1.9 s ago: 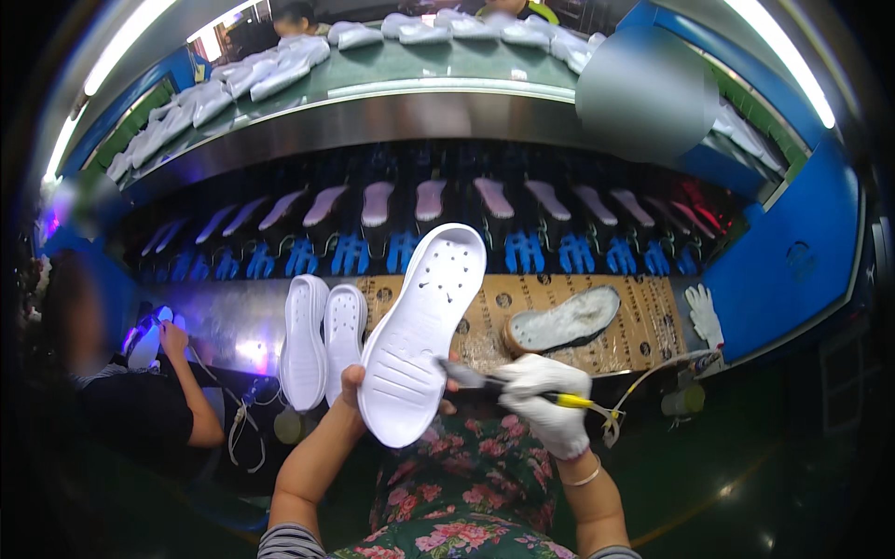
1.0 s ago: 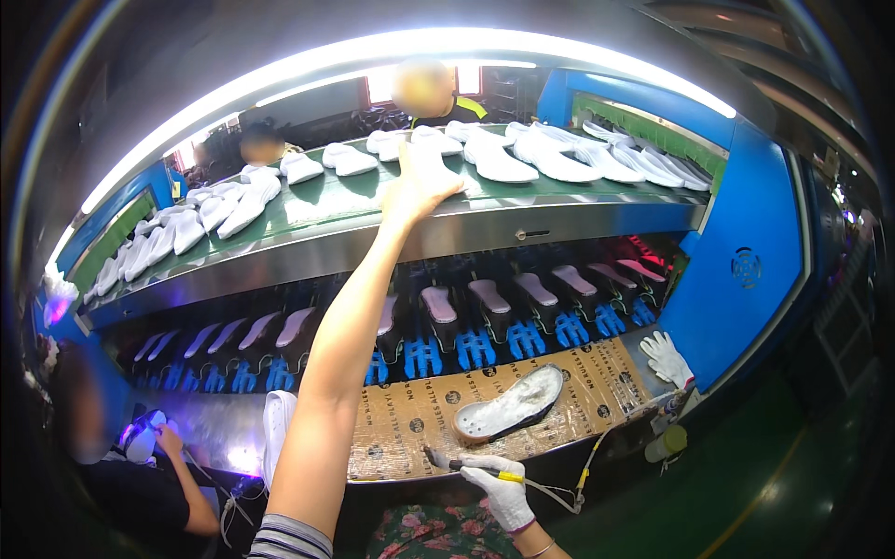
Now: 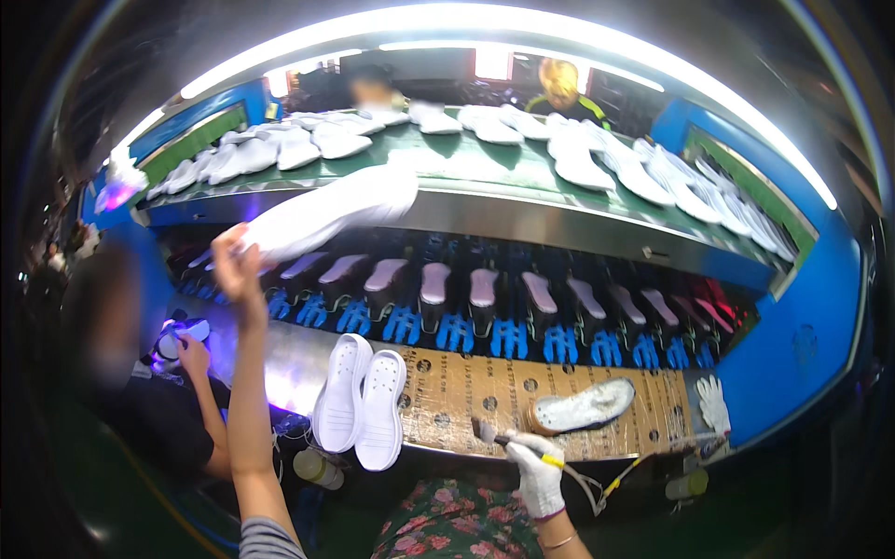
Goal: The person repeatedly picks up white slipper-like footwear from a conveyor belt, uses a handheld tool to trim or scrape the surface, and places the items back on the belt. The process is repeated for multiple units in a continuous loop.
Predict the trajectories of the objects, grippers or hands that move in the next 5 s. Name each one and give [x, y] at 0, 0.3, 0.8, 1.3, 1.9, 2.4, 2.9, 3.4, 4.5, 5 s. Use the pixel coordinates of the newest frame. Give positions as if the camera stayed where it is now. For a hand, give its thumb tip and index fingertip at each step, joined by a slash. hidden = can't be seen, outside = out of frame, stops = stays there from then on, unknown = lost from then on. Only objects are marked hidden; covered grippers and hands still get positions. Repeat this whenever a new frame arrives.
yellow-handled brush with tube: [523, 447] [522, 441] [478, 464] [457, 456] [450, 477] [425, 484] [431, 488] [418, 506] [486, 456] [472, 445]
white perforated shoe sole: [324, 212] [376, 449] [440, 495] [443, 467] [416, 461] [398, 430] [384, 414] [416, 405] [404, 433] [441, 454]
left hand: [253, 244]/[243, 230] [344, 376]/[339, 352] [398, 463]/[467, 481] [398, 451]/[453, 439] [377, 441]/[436, 431] [356, 424]/[432, 436] [339, 402]/[413, 411] [362, 376]/[442, 401] [365, 417]/[403, 404] [389, 458]/[453, 450]
right hand: [511, 448]/[511, 436] [508, 448]/[509, 436] [462, 468]/[462, 457] [452, 459]/[438, 438] [436, 479]/[428, 463] [419, 493]/[409, 481] [422, 503]/[412, 491] [415, 515]/[403, 505] [476, 456]/[476, 446] [462, 457]/[463, 442]

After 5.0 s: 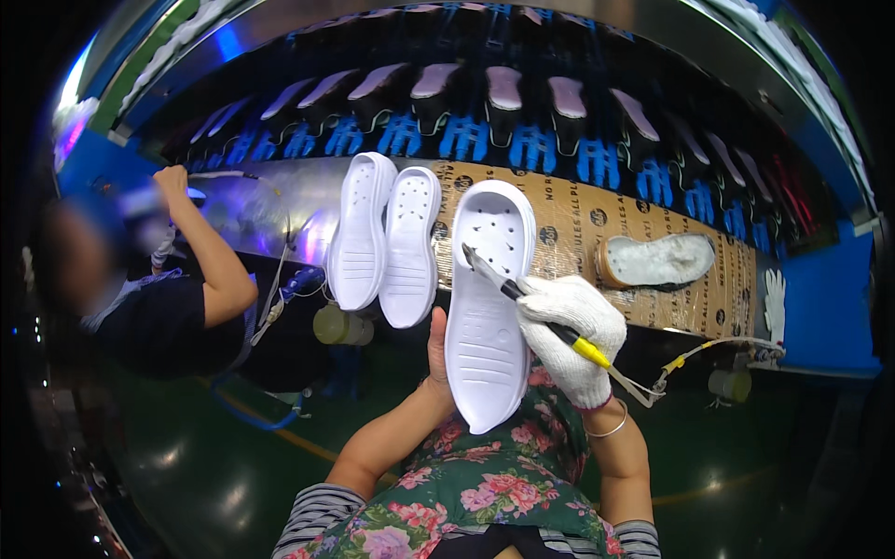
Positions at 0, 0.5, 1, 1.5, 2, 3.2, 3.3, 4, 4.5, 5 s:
yellow-handled brush with tube: [536, 306] [493, 331] [502, 316] [477, 364] [487, 352] [475, 399] [481, 394] [561, 296] [648, 332] [607, 324]
white perforated shoe sole: [489, 307] [472, 303] [453, 278] [435, 247] [447, 236] [545, 254] [540, 242] [506, 272] [531, 230] outside
left hand: [423, 311]/[505, 300] [432, 319]/[483, 301] [414, 293]/[478, 264] [393, 270]/[471, 236] [387, 252]/[490, 235] [442, 248]/[539, 250] [427, 244]/[537, 247] [450, 255]/[520, 261] [430, 262]/[567, 198] outside
right hand: [521, 322]/[524, 302] [481, 337]/[470, 315] [480, 333]/[480, 313] [466, 367]/[460, 353] [474, 372]/[464, 359] [469, 411]/[453, 401] [473, 406]/[463, 395] [543, 298]/[543, 285] [632, 346]/[642, 335] [592, 321]/[595, 306]

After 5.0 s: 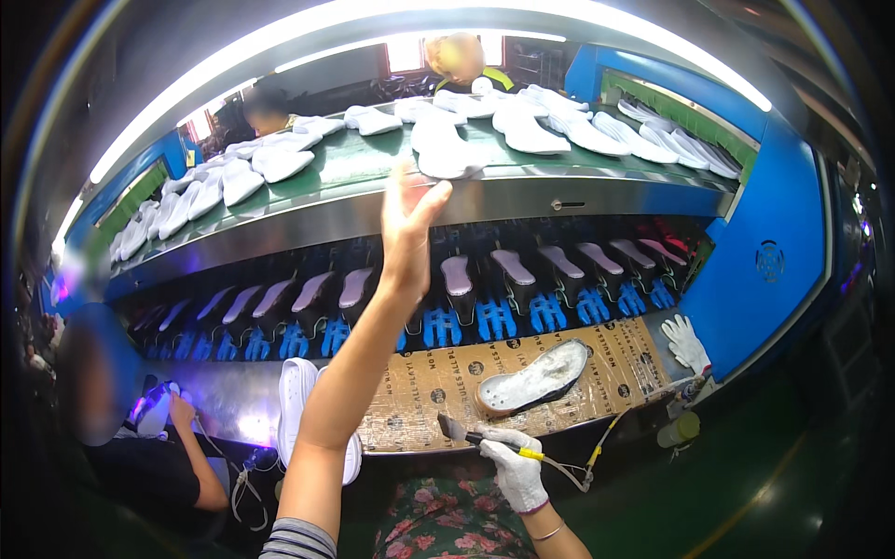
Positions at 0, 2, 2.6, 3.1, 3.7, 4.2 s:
yellow-handled brush with tube: [492, 443] [406, 452] [400, 448] [384, 462] [387, 466] [392, 496]
white perforated shoe sole: [284, 162] [407, 503] [386, 469] [375, 459] [348, 438] [330, 421]
left hand: [429, 177]/[402, 158] [393, 447]/[413, 447] [344, 464]/[414, 450] [335, 455]/[396, 435] [309, 438]/[379, 422] [288, 426]/[363, 419]
right hand: [478, 446]/[477, 434] [408, 467]/[405, 455] [392, 451]/[376, 437] [387, 468]/[369, 456] [383, 479]/[369, 469] [385, 502]/[370, 493]

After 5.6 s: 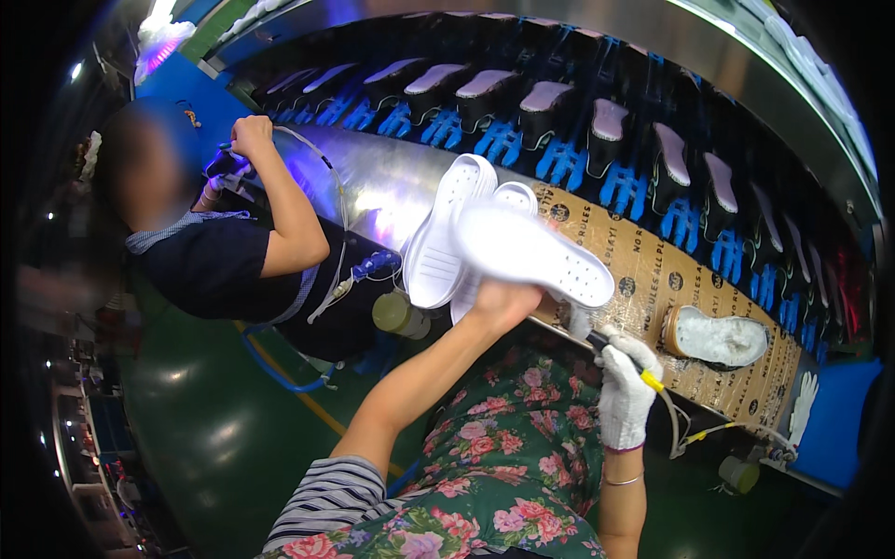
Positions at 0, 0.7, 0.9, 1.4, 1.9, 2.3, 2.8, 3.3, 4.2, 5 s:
yellow-handled brush with tube: [615, 352] [617, 346] [597, 351] [570, 371] [547, 378] [545, 402] [542, 391] [543, 396] [703, 392] [644, 379]
white perforated shoe sole: [531, 256] [559, 330] [555, 345] [527, 310] [535, 265] [549, 261] [617, 295] [621, 295] [715, 230] hidden
left hand: [511, 237]/[546, 224] [504, 322]/[575, 321] [511, 349]/[567, 346] [486, 317]/[547, 313] [476, 275]/[563, 273] [489, 254]/[581, 259] [520, 253]/[612, 293] [524, 260]/[613, 290] [554, 189]/[720, 203] unknown
right hand: [608, 353]/[612, 337] [602, 355]/[609, 334] [584, 361]/[584, 332] [559, 375]/[558, 357] [535, 380]/[535, 367] [535, 400]/[531, 387] [532, 406]/[527, 389] [526, 405]/[524, 394] [686, 396]/[697, 386] [635, 377]/[638, 364]

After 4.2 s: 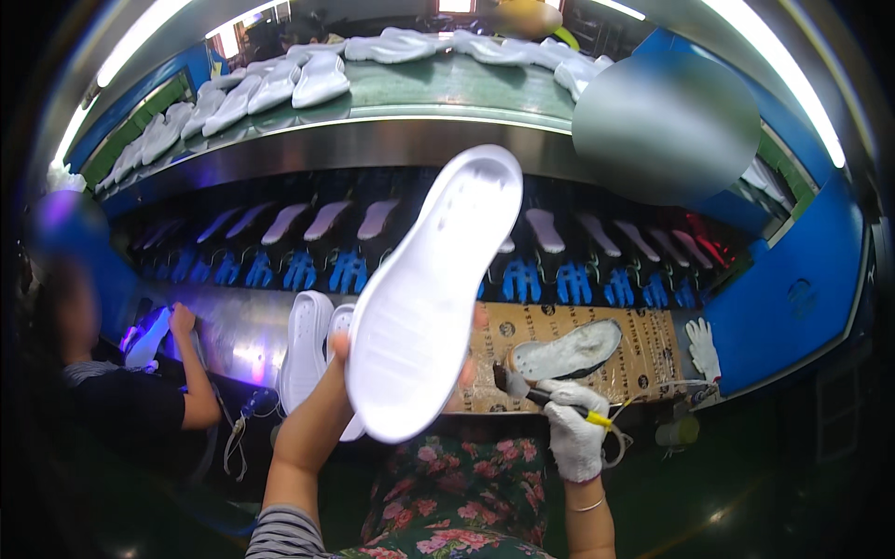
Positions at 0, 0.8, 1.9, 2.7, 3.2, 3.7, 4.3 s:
yellow-handled brush with tube: [554, 400] [511, 416] [453, 408] [419, 415] [410, 450] [399, 452] [396, 472]
white perforated shoe sole: [431, 293] [569, 50] [522, 74] hidden hidden hidden hidden
white perforated shoe sole: [320, 80] [320, 80] [396, 446] [412, 431] [389, 424] [366, 397] [348, 374]
left hand: [320, 314]/[463, 263] [543, 96]/[511, 34] [365, 372]/[375, 365] [366, 414]/[429, 402] [343, 411]/[404, 395] [316, 395]/[397, 390] [288, 371]/[373, 354]
right hand: [540, 410]/[544, 398] [500, 418]/[499, 406] [448, 418]/[447, 406] [417, 422]/[400, 406] [406, 458]/[393, 445] [401, 460]/[387, 451] [398, 481]/[383, 471]

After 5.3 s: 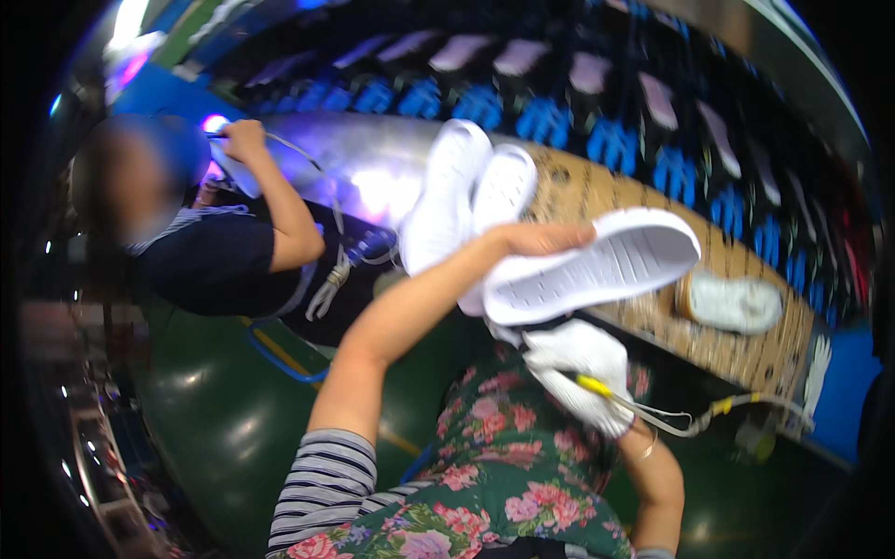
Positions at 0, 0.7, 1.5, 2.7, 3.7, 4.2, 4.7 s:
yellow-handled brush with tube: [552, 363] [612, 314] [577, 329] [560, 345] [543, 381] [559, 379] [591, 369]
white perforated shoe sole: [590, 270] [546, 313] [563, 306] [531, 236] [617, 244] [629, 245] [589, 239]
left hand: [580, 209]/[604, 240] [501, 288]/[562, 298] [522, 312]/[575, 308] [476, 251]/[566, 247] [511, 207]/[621, 255] [509, 202]/[624, 264] [516, 210]/[600, 234]
right hand: [542, 365]/[536, 354] [605, 319]/[607, 301] [574, 337]/[565, 306] [545, 355]/[542, 343] [538, 398]/[529, 381] [540, 392]/[538, 379] [564, 369]/[566, 363]

